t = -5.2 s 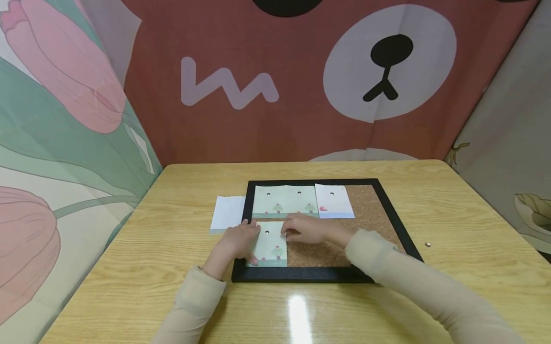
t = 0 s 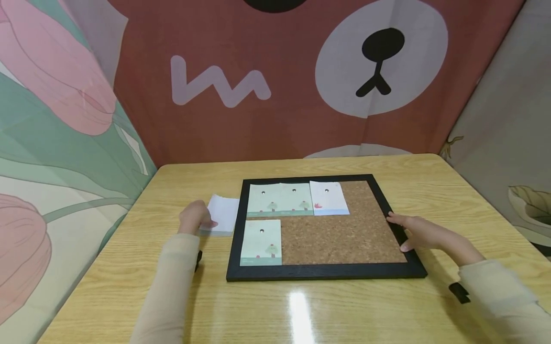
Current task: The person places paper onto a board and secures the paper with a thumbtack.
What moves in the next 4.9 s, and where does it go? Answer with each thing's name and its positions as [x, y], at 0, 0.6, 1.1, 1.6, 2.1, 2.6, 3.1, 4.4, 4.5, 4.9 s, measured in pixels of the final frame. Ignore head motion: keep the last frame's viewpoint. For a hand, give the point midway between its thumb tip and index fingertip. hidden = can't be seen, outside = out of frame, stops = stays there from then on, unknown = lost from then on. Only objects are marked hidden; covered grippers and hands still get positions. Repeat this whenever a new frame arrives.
white note paper with gray-green strip: [220, 215] [220, 215] [215, 212] [217, 208] [229, 208] [236, 209] [245, 210] [262, 213] [263, 213] [274, 215]
left hand: [210, 220] [201, 217] [198, 217] [202, 214] [215, 214] [222, 216] [230, 216] [247, 218] [249, 219] [258, 221]

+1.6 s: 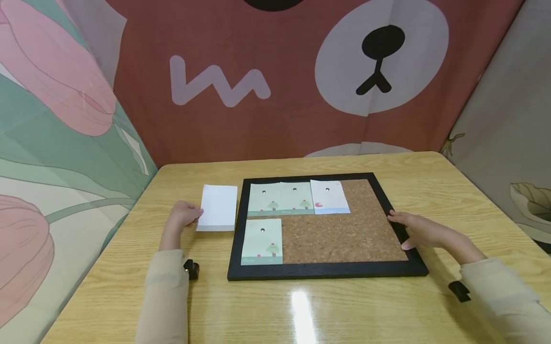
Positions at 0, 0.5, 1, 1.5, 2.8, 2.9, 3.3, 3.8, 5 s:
white note paper with gray-green strip: [218, 207] [230, 207] [237, 209] [246, 209] [262, 212] [264, 212] [274, 214] [284, 221] [295, 230]
left hand: [203, 214] [216, 213] [223, 215] [231, 215] [248, 217] [250, 218] [259, 220] [268, 226] [279, 239]

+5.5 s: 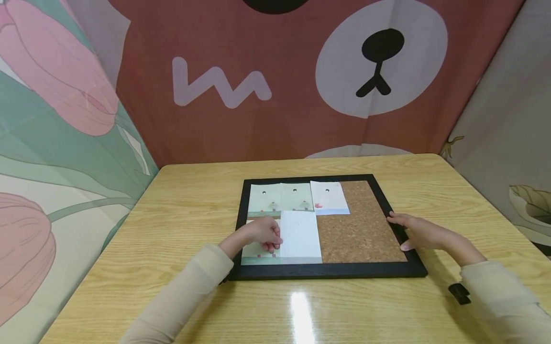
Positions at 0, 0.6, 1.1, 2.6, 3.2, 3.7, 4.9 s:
left hand: [282, 243] [286, 237] [290, 241] [292, 242] stops

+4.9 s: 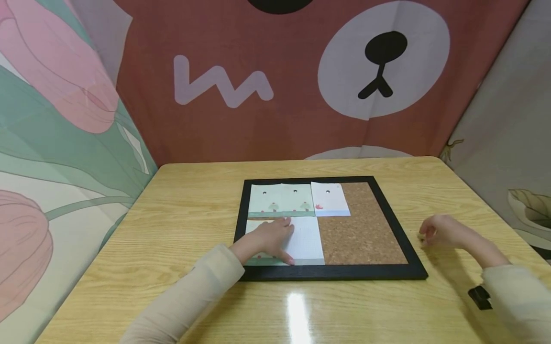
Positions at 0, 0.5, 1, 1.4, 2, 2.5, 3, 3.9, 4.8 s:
small metal thumbtack: [423, 240] [422, 238] [421, 236] [406, 228] [384, 220] [367, 220] [343, 221] [322, 229] [314, 227]

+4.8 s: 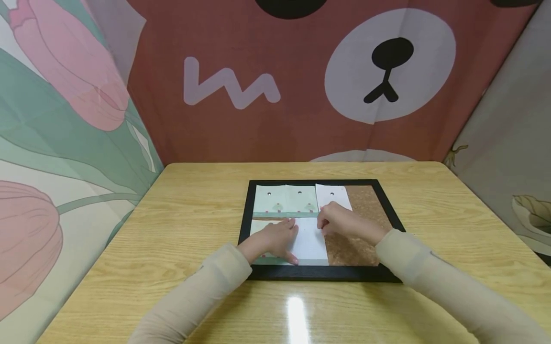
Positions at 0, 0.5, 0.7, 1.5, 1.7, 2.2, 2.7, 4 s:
small metal thumbtack: [319, 228] [304, 228] [304, 228] hidden hidden hidden hidden hidden
right hand: [322, 233] [308, 228] [307, 228] [306, 231] [306, 232] [310, 229] stops

